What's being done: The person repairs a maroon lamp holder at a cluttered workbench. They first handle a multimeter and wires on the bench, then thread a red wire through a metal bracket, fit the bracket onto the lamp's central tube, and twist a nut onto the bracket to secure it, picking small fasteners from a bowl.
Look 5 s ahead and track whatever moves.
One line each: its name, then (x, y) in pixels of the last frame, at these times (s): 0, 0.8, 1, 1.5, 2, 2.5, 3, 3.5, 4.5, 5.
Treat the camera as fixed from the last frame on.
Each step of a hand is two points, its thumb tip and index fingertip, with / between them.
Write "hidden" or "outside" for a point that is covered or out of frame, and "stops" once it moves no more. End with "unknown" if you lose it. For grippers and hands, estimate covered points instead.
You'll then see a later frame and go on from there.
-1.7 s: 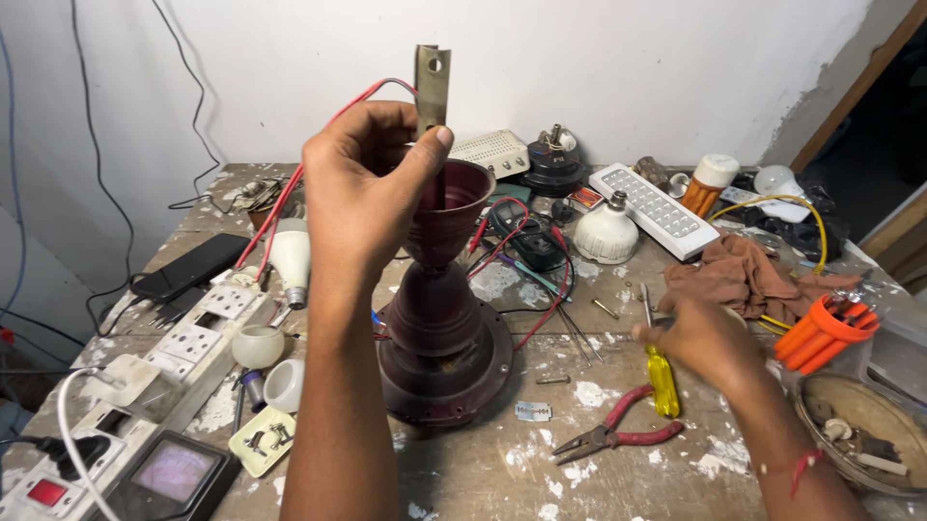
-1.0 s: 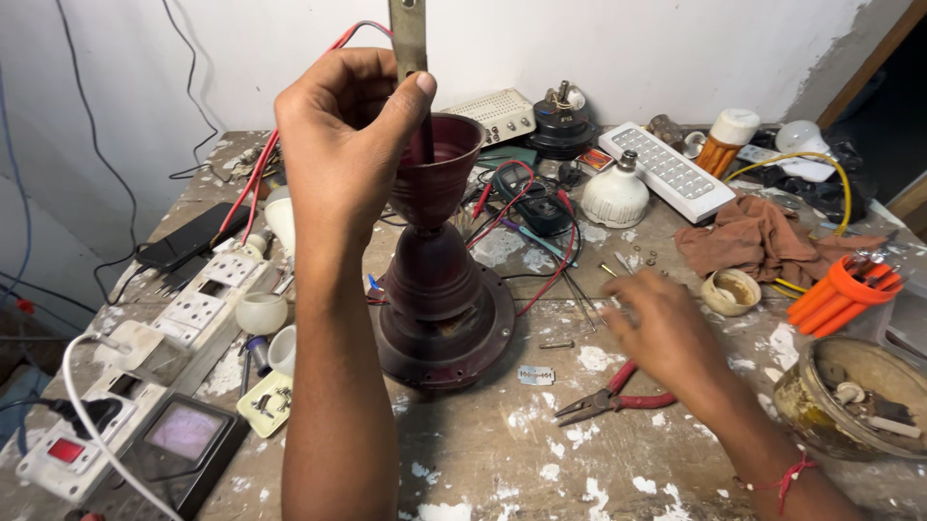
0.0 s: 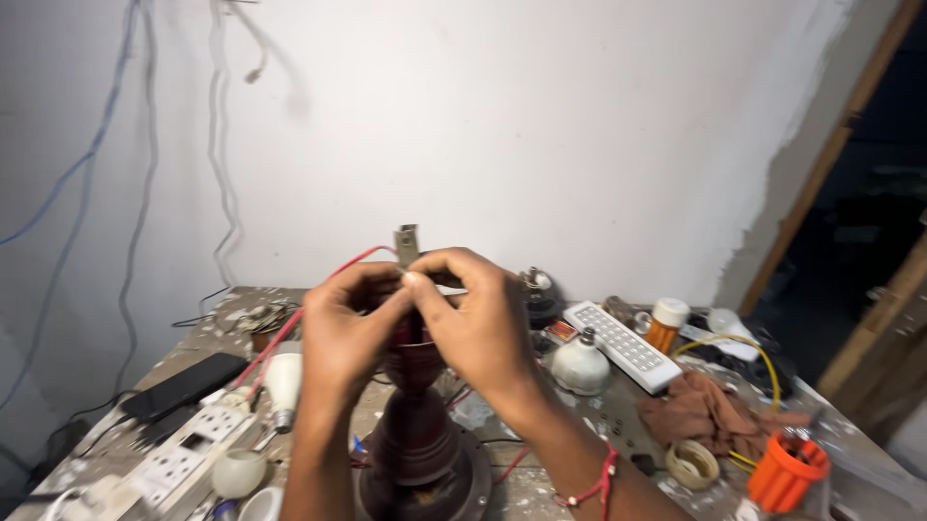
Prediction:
maroon lamp holder with central tube: (416, 412) (416, 413) (414, 415) (413, 416) (417, 419) (417, 423) stops
metal bracket plate with holes: (408, 250) (424, 247) (439, 247) (447, 249) (460, 249) (462, 252) (469, 253) (455, 312) (463, 304) (498, 289)
metal bracket plate with holes: (406, 230) (421, 224) (433, 225) (439, 227) (448, 232) (452, 231) (451, 239) (461, 241) (469, 246) (473, 247)
steel bolt: (537, 337) (473, 289) (452, 274) (449, 278) (460, 281) (464, 283) (466, 280) (466, 289) (485, 301) (491, 304)
red and black lead wire: (340, 269) (338, 277) (344, 277) (352, 271) (363, 271) (368, 270) (366, 263) (365, 267) (372, 269) (376, 269)
left hand: (410, 287)/(404, 272) (420, 280)/(417, 268) (430, 280)/(430, 269) (437, 283)/(434, 266) (442, 283)/(440, 267) (451, 288)/(446, 266) (440, 273)/(444, 269) (442, 273)/(449, 271) (451, 282)/(455, 273) (455, 285)/(459, 275)
right hand: (412, 274)/(415, 267) (434, 273)/(433, 264) (446, 285)/(453, 276) (446, 292)/(447, 284) (459, 294)/(459, 287) (454, 290)/(460, 286) (450, 287)/(458, 286) (442, 297)/(458, 294) (453, 325)/(479, 306) (502, 301)/(512, 274)

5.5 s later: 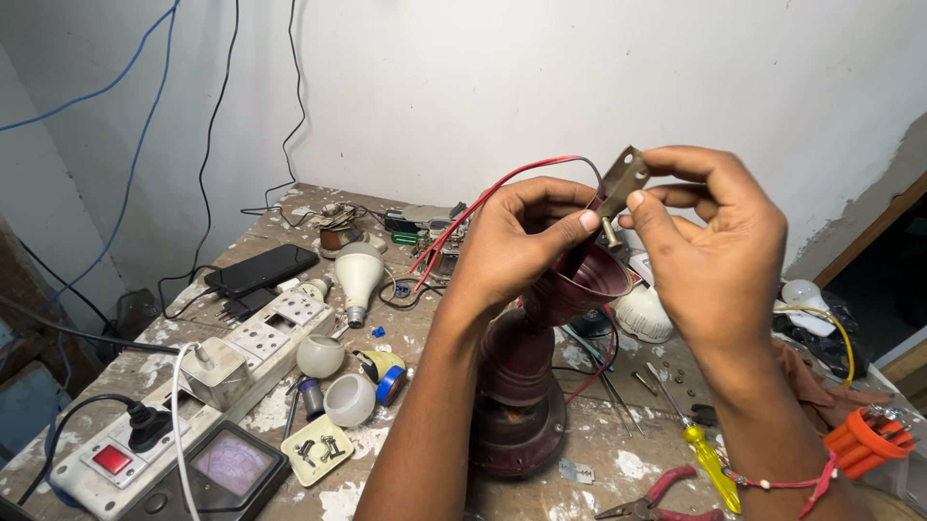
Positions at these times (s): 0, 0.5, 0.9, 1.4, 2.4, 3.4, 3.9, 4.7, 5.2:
metal bracket plate with holes: (624, 187) (626, 189) (601, 183) (584, 181) (604, 220) (575, 238) (561, 235) (584, 243) (589, 239)
metal bracket plate with holes: (618, 165) (617, 165) (615, 150) (600, 151) (617, 173) (617, 177) (615, 177) (609, 170) (616, 169)
steel bolt: (610, 233) (599, 238) (601, 219) (592, 220) (599, 239) (623, 225) (617, 226) (607, 228) (618, 226)
red and black lead wire: (500, 181) (498, 185) (501, 182) (496, 185) (505, 189) (507, 207) (505, 209) (557, 274) (641, 294)
left hand: (592, 222)/(595, 200) (592, 217)/(594, 200) (584, 213)/(587, 193) (577, 207)/(575, 192) (589, 232)/(589, 205) (602, 258)/(592, 204) (599, 261)/(585, 204) (582, 206)/(589, 191) (583, 205)/(589, 198)
right hand: (629, 192)/(644, 152) (590, 245)/(610, 226) (611, 223)/(612, 208) (601, 200)/(609, 203) (605, 246)/(608, 231) (639, 216)/(636, 201) (600, 264)/(595, 234) (603, 239)/(619, 218) (615, 231)/(631, 221)

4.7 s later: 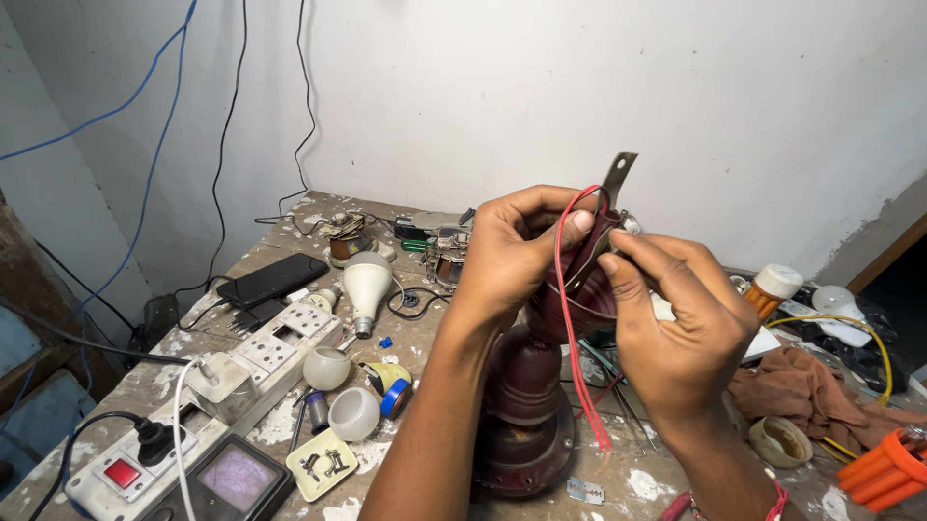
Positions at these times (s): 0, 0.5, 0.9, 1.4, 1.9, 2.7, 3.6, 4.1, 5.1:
maroon lamp holder with central tube: (529, 365) (528, 366) (524, 366) (529, 372) (532, 394) (528, 412) (581, 443) (562, 422) (553, 431)
metal bracket plate with holes: (588, 258) (593, 255) (595, 264) (616, 260) (632, 281) (602, 313) hidden hidden hidden
metal bracket plate with holes: (616, 179) (623, 179) (629, 185) (598, 183) (618, 209) (596, 239) (538, 232) (562, 238) (597, 228)
steel bolt: (611, 243) (624, 241) (629, 252) (645, 233) (651, 245) hidden hidden hidden hidden
red and black lead wire: (562, 289) (648, 314) (650, 328) (709, 253) (718, 248) (685, 287) (680, 339) (693, 326) (719, 312)
left hand: (587, 218)/(595, 201) (588, 217)/(595, 209) (590, 222)/(598, 213) (582, 222)/(590, 208) (595, 253)/(599, 226) (572, 276)/(576, 246) (542, 271)/(529, 253) (562, 275)/(552, 256) (587, 270)/(583, 259)
right hand: (608, 254)/(624, 233) (621, 245)/(638, 235) (621, 258)/(644, 243) (655, 240)/(664, 219) (663, 253)/(657, 239) (634, 285)/(621, 247) (606, 299)/(616, 264) (598, 284)/(605, 251) (626, 274)/(642, 217)

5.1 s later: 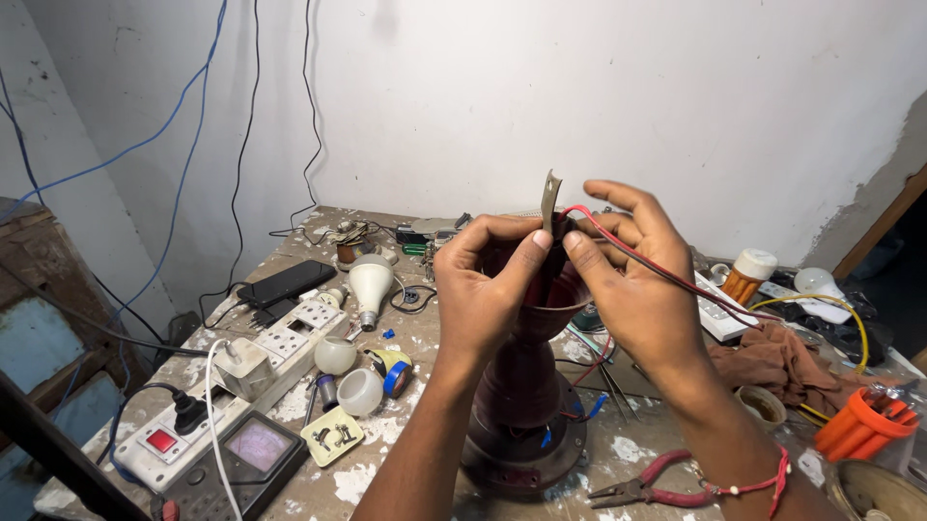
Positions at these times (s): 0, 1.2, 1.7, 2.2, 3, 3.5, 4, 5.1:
maroon lamp holder with central tube: (521, 373) (558, 364) (578, 359) (571, 351) (549, 341) (538, 342) stops
metal bracket plate with holes: hidden hidden hidden hidden hidden (618, 192) (607, 191) (602, 178)
metal bracket plate with holes: (549, 203) (590, 194) (630, 197) (615, 186) (593, 183) (600, 190) (574, 180) (577, 174)
red and black lead wire: (652, 265) (687, 271) (709, 271) (700, 240) (662, 221) (672, 248) (647, 246) (641, 260)
left hand: (543, 238)/(540, 230) (583, 218)/(572, 222) (611, 219)/(609, 224) (603, 213)/(597, 212) (584, 212)/(579, 209) (587, 218)/(582, 212) (564, 209)/(556, 205) (565, 199)/(562, 202)
right hand: (574, 239)/(587, 192) (619, 218)/(607, 191) (634, 232)/(656, 201) (637, 216)/(638, 199) (827, 273)/(780, 305) (620, 182)/(610, 195) (611, 189)/(605, 175) (594, 205)/(586, 187)

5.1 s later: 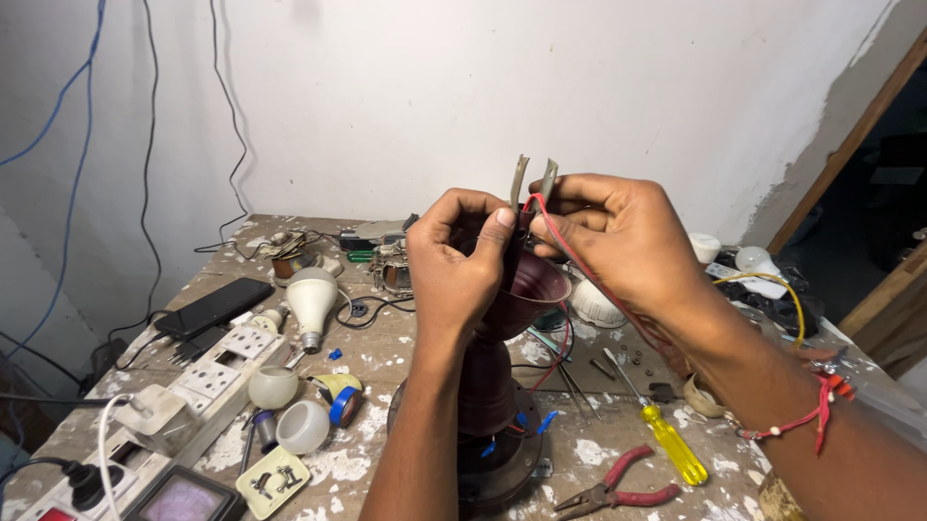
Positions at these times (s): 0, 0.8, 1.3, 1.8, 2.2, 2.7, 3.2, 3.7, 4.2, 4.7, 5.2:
maroon lamp holder with central tube: (485, 369) (488, 374) (492, 376) (491, 374) (492, 380) (498, 388) (510, 398) (528, 403) (553, 396) (529, 362) (497, 348)
metal bracket plate with holes: (519, 184) (529, 189) (525, 187) (532, 200) (530, 206) (533, 215) (541, 214) (539, 212) (566, 202) (545, 184) (495, 167)
steel bolt: hidden hidden hidden (514, 237) (526, 242) (529, 252) (533, 255) (536, 254) (543, 235) (550, 218) (529, 206)
red and black lead wire: (591, 275) (573, 292) (566, 218) (586, 222) (590, 225) (595, 233) (589, 221) (591, 215) (619, 214) (596, 194) (536, 170)
left hand: (507, 212)/(504, 215) (514, 217)/(509, 218) (515, 216)/(506, 221) (493, 219)/(517, 222) (521, 229)/(514, 201) (524, 234)/(534, 220) (529, 237)/(537, 225) (528, 235)/(534, 222) (560, 227)/(551, 216) (539, 201)/(531, 193) (491, 182)/(490, 182)
right hand: (538, 219)/(529, 197) (536, 233)/(548, 219) (536, 218)/(547, 217) (543, 210)/(550, 214) (548, 218)/(548, 212) (547, 232)/(555, 219) (557, 283)/(560, 256) (589, 298)/(585, 264) (708, 331)/(709, 316) (637, 347)/(630, 342) (616, 278)/(618, 274)

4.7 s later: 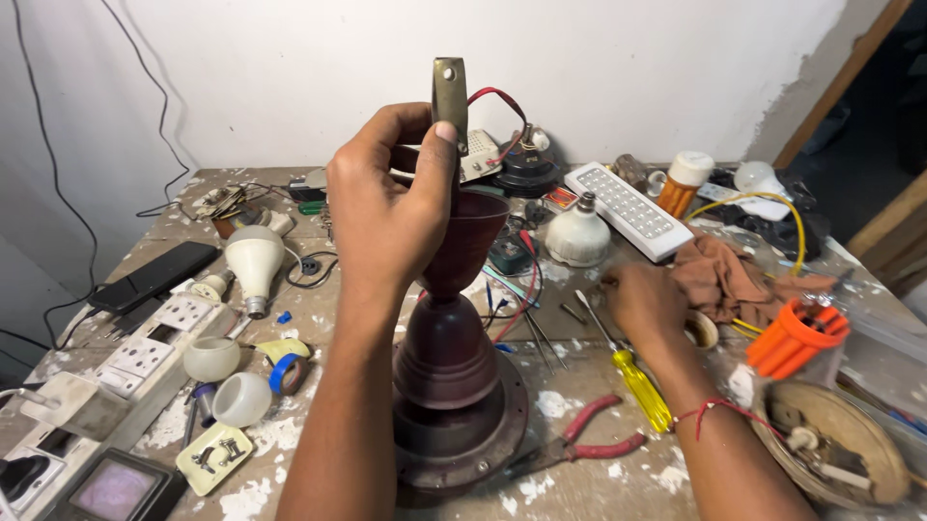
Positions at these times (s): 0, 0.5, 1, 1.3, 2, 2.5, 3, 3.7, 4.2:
maroon lamp holder with central tube: (446, 326) (421, 308) (418, 299) (414, 298) (414, 299) (411, 296) (416, 302) (415, 310) (423, 314)
metal bracket plate with holes: (450, 101) (396, 85) (403, 83) (397, 83) (402, 86) (393, 87) (406, 89) (386, 95) (409, 99)
steel bolt: (462, 148) (440, 133) (419, 120) (413, 122) (415, 133) (403, 128) (418, 131) (398, 134) (419, 139)
small metal nut: hidden (570, 201) (400, 118) (396, 121) (397, 129) (394, 125) (407, 128) (393, 131) (419, 139)
red and black lead wire: (517, 110) (448, 85) (442, 77) (437, 76) (441, 79) (432, 78) (443, 81) (433, 83) (467, 98)
left hand: (441, 125)/(437, 116) (390, 105)/(396, 106) (396, 105)/(406, 109) (393, 104)/(406, 105) (398, 112)/(413, 113) (390, 130)/(400, 115) (404, 133)/(413, 115) (385, 138)/(392, 113) (401, 141)/(409, 120)
right hand: (611, 285)/(605, 279) (573, 212)/(577, 207) (409, 125)/(402, 95) (402, 132)/(399, 101) (402, 134)/(391, 101) (402, 131)/(397, 107) (422, 135)/(408, 110) (425, 155)/(397, 121) (578, 144)/(567, 112)

